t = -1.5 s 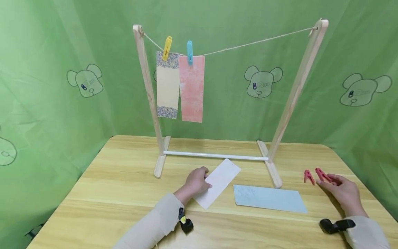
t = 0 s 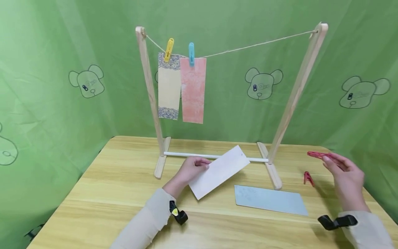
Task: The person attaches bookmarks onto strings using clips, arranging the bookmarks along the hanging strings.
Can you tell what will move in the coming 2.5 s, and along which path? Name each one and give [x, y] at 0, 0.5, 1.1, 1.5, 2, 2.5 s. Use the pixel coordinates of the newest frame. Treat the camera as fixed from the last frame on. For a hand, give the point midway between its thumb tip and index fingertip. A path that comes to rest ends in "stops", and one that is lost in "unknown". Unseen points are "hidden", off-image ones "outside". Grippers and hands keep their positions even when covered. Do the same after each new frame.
white bookmark: [219, 172] [220, 147] [217, 130] [215, 122] [218, 112] [219, 109]
red clip: [319, 156] [285, 133] [263, 103] [254, 85] [238, 68] [227, 44]
left hand: [219, 164] [217, 145] [213, 132] [212, 127] [214, 118] [217, 114]
right hand: [334, 155] [299, 133] [274, 97] [264, 77] [246, 60] [236, 34]

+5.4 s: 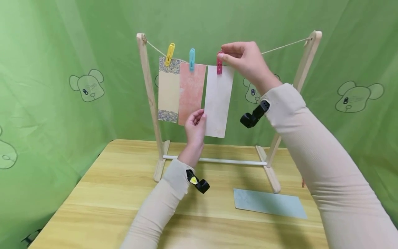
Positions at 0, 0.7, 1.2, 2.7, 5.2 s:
light blue bookmark: [269, 203] [269, 203] [269, 203] [270, 203] [261, 209]
red clip: [303, 183] [303, 183] hidden [306, 181] [312, 166]
left hand: [215, 112] [223, 138] [237, 155] [257, 189] [250, 199]
right hand: [230, 53] [264, 98] [280, 135] [316, 174] [321, 170]

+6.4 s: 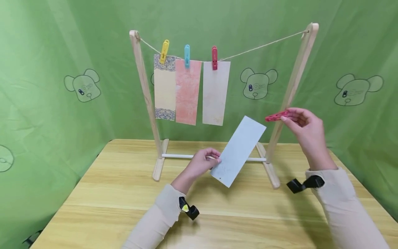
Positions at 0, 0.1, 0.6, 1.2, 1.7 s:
light blue bookmark: [238, 151] [238, 147] [237, 134] [241, 120] [241, 115]
red clip: [277, 116] [274, 113] [260, 87] [252, 59] [251, 47]
left hand: [231, 159] [230, 156] [231, 146] [235, 134] [235, 130]
right hand: [291, 115] [287, 109] [272, 82] [262, 53] [261, 39]

